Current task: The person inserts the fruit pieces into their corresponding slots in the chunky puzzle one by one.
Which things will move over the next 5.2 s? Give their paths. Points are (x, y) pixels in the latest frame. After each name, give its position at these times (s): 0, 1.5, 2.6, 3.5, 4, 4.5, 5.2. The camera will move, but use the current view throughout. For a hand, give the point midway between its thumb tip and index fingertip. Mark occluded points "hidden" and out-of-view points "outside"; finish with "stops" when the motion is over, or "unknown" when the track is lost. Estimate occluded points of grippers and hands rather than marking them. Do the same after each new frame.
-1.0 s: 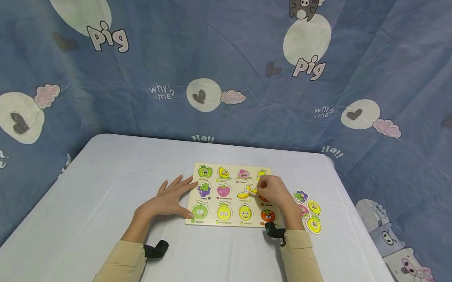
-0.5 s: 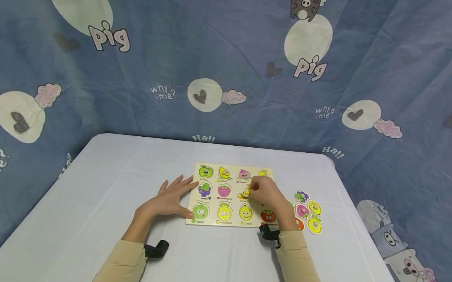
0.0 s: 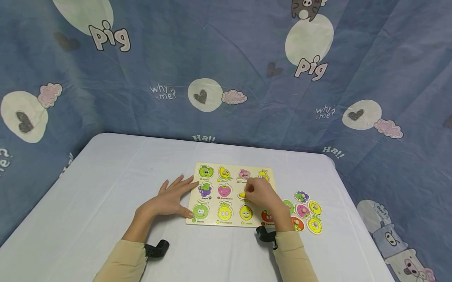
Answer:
purple grape puzzle piece: (302, 197) (302, 197) (302, 197) (302, 197) (300, 197) (297, 195) (285, 193)
right hand: (239, 193) (246, 188) (277, 187) (291, 194) (294, 197) (290, 194) (278, 191)

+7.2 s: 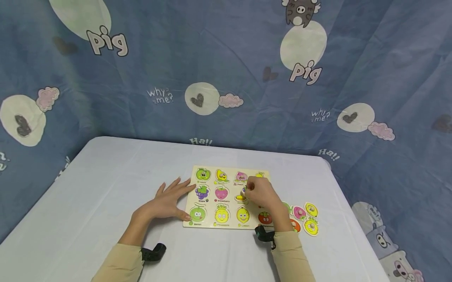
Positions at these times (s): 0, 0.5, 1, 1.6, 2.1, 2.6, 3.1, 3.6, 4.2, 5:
purple grape puzzle piece: (245, 192) (237, 191) (230, 191) (220, 190) (214, 191) (205, 192) (200, 192) (199, 193) (198, 192) (203, 191)
right hand: (240, 191) (233, 191) (226, 191) (216, 190) (209, 191) (201, 191) (196, 192) (192, 191) (192, 190) (198, 189)

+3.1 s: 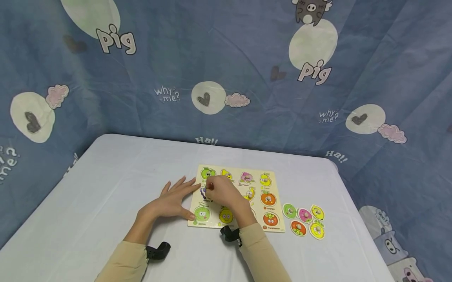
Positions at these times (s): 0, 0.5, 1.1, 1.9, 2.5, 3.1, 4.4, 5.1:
right hand: (201, 191) (198, 190) (197, 189) (203, 188) (219, 186) (229, 189) (252, 191) (271, 196)

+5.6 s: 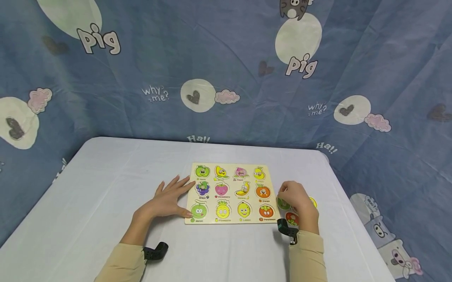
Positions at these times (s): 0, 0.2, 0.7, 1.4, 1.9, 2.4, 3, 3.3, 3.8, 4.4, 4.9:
green melon puzzle piece: (283, 204) (283, 204) (283, 203) (282, 202) (277, 199) (271, 196) (264, 195) (261, 195) (257, 195) (246, 198) (238, 199)
right hand: (273, 196) (275, 199) (277, 202) (278, 200) (272, 197) (267, 196) (260, 195) (257, 194) (252, 195) (241, 196) (235, 197)

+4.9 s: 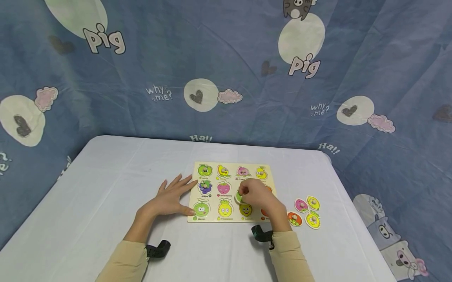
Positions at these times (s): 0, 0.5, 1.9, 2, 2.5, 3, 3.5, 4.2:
green melon puzzle piece: (240, 198) (233, 199) (213, 206) (211, 207) (202, 209) stops
right hand: (237, 196) (229, 197) (208, 205) (206, 205) (198, 208) (195, 209) stops

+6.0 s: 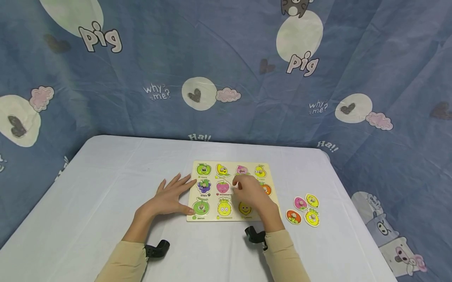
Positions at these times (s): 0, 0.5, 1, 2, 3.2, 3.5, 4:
right hand: (226, 187) (236, 185) (244, 185) (267, 186) (287, 196) (290, 199) (292, 203)

